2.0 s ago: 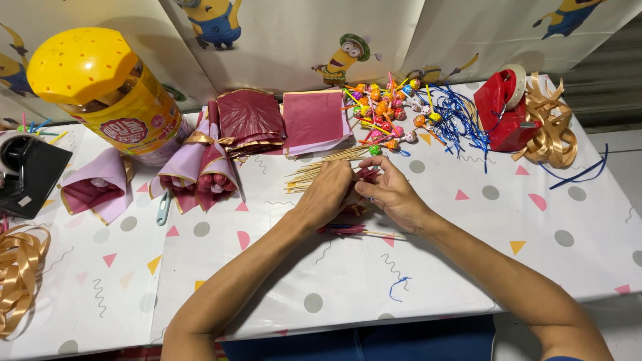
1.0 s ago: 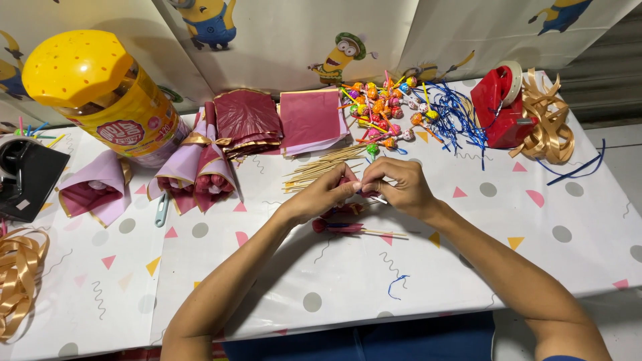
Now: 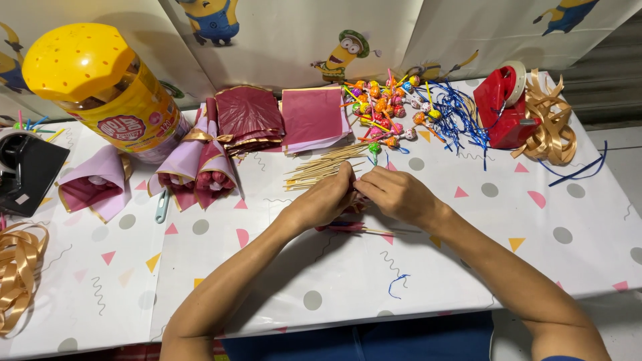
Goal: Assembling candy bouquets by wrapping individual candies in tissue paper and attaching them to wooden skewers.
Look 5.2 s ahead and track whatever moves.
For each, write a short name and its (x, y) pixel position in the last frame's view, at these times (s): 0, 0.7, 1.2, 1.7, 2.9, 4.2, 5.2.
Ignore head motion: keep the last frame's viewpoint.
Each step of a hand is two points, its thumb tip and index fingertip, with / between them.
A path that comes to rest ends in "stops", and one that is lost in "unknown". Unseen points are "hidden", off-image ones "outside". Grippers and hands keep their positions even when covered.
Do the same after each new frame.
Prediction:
maroon tissue-wrapped lollipop: (355, 191) (361, 179) (364, 161) (357, 162) (358, 179) (361, 163) (356, 183)
left hand: (355, 198)/(350, 187) (354, 181)/(354, 181) (355, 191)/(358, 177) (366, 173)/(364, 166) (360, 185)/(360, 194) (363, 172)/(364, 166) (353, 185)/(362, 195)
right hand: (359, 186)/(360, 188) (365, 180)/(364, 178) (369, 173)/(366, 179) (361, 179)/(362, 179) (364, 184)/(365, 196) (370, 172)/(372, 182) (363, 184)/(366, 197)

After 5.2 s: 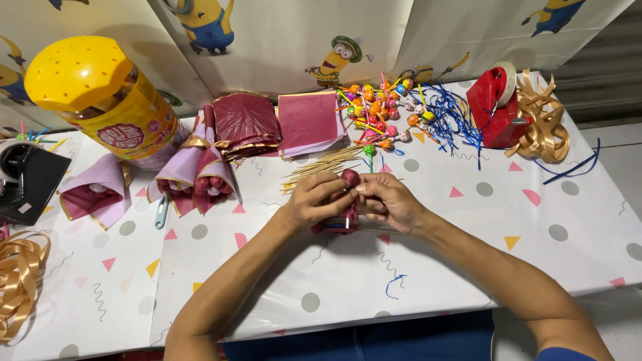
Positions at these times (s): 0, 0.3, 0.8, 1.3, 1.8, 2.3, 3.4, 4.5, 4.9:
maroon tissue-wrapped lollipop: (350, 187) (352, 174) (355, 178) (343, 164) (331, 166) (345, 173) (303, 153) (273, 152) (296, 154)
left hand: (347, 188)/(356, 197) (343, 164)/(344, 141) (357, 181)/(361, 167) (347, 166)/(343, 145) (341, 166)/(334, 155) (351, 177)/(344, 166) (307, 156)/(301, 136) (279, 151)/(283, 147) (307, 153)/(299, 134)
right hand: (357, 187)/(361, 199) (364, 175)/(360, 184) (364, 180)/(365, 188) (361, 172)/(358, 184) (372, 163)/(371, 172) (359, 174)/(361, 167) (415, 123)/(413, 125) (374, 178)/(378, 172) (376, 182)/(383, 183)

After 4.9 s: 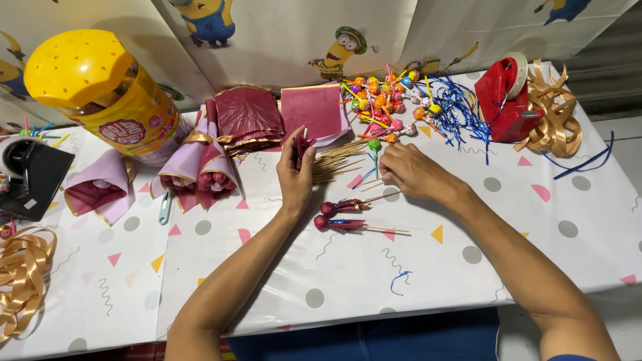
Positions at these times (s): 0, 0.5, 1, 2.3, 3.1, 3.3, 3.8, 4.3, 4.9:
maroon tissue-wrapped lollipop: (300, 148) (324, 166) (335, 179) (340, 181) (340, 187) (341, 190) (342, 194) (331, 200) (331, 200)
wooden skewer: (377, 183) (359, 161) (359, 170) (358, 174) hidden hidden hidden (364, 197) (378, 195)
left hand: (311, 147)/(303, 127) (344, 166)/(347, 157) (347, 176)/(353, 168) (348, 179)/(353, 173) (347, 183)/(352, 180) (350, 184)/(353, 183) (354, 188)/(356, 186) (294, 141)/(299, 129) (327, 161)/(323, 159)
right hand: (381, 176)/(389, 177) (378, 157)/(371, 155) (365, 169)/(362, 168) (363, 169)/(364, 176) (363, 177)/(367, 184) (362, 180)/(364, 186) (364, 189)/(367, 192) (367, 190)/(365, 194) (374, 167)/(376, 170)

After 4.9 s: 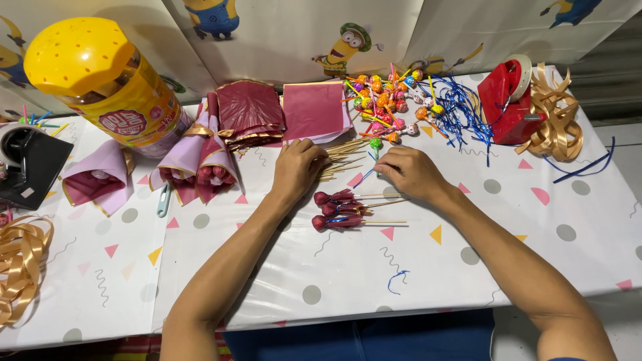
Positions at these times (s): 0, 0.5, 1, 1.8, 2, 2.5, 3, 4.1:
gold-edged maroon tissue sheet: (250, 107) (250, 107) (250, 107) (249, 107) (248, 104) (251, 101) (267, 111) (343, 164)
orange lollipop: (421, 113) (421, 113) (421, 113) (421, 113) (421, 113) (426, 113) (423, 98) (348, 163)
left hand: (328, 159)/(325, 157) (323, 153)/(322, 147) (283, 136)/(287, 115) (275, 137)/(266, 121) (268, 129)/(263, 127) (255, 118)/(256, 119) (233, 131)/(224, 130) (332, 156)/(346, 150)
right hand: (375, 166)/(377, 169) (388, 144)/(390, 152) (399, 135)/(402, 143) (440, 122)/(451, 106) (441, 122)/(448, 118) (435, 126)/(442, 126) (444, 111)/(437, 112) (365, 176)/(360, 178)

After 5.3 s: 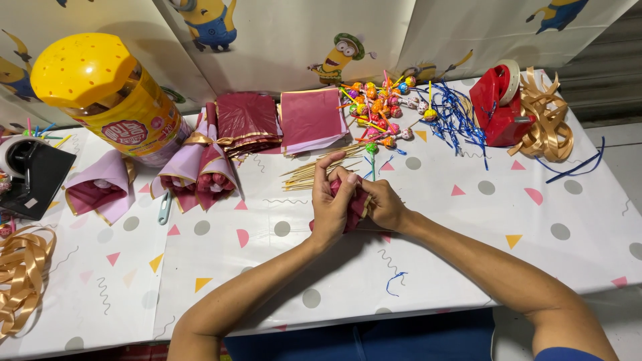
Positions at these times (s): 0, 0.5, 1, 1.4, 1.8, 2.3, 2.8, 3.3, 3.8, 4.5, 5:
gold-edged maroon tissue sheet: (351, 199) (351, 197) (343, 193) (345, 201) (325, 182) (360, 192) (361, 186) (359, 168) (371, 185) (362, 177) (358, 180)
left hand: (354, 175)/(341, 153) (355, 176)/(330, 152) (369, 181)/(360, 199) (371, 185)/(377, 193) (311, 152)/(328, 185) (364, 204)/(356, 144) (360, 193)/(365, 165) (364, 175)/(356, 174) (371, 191)/(365, 197) (356, 179)/(351, 180) (358, 177)/(357, 174)
right hand: (350, 198)/(359, 203) (356, 198)/(366, 209) (354, 196)/(362, 209) (357, 200)/(362, 210) (357, 188)/(357, 194) (356, 213)/(360, 178) (365, 172)/(374, 188) (382, 155)/(372, 160) (370, 191)/(375, 182) (358, 174)/(366, 179) (365, 161)/(373, 187)

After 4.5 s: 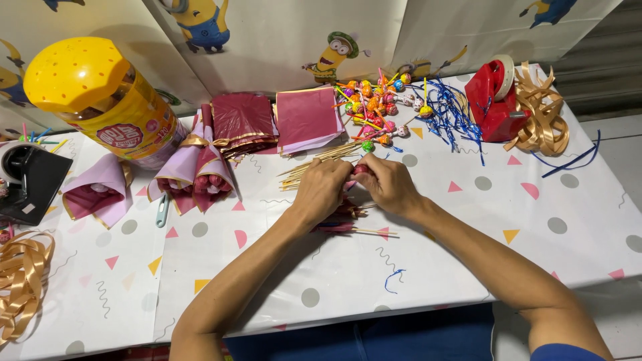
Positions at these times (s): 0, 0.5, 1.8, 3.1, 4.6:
gold-edged maroon tissue sheet: (358, 174) (354, 177) (318, 151) (360, 165) (357, 156)
left hand: (353, 177)/(347, 178) (355, 175)/(353, 172) (315, 155)/(318, 157) (352, 171)/(352, 167) (354, 163)/(359, 145)
right hand: (354, 172)/(362, 177) (361, 159)/(369, 184) (462, 113)/(465, 113) (357, 169)/(355, 165) (360, 162)/(363, 173)

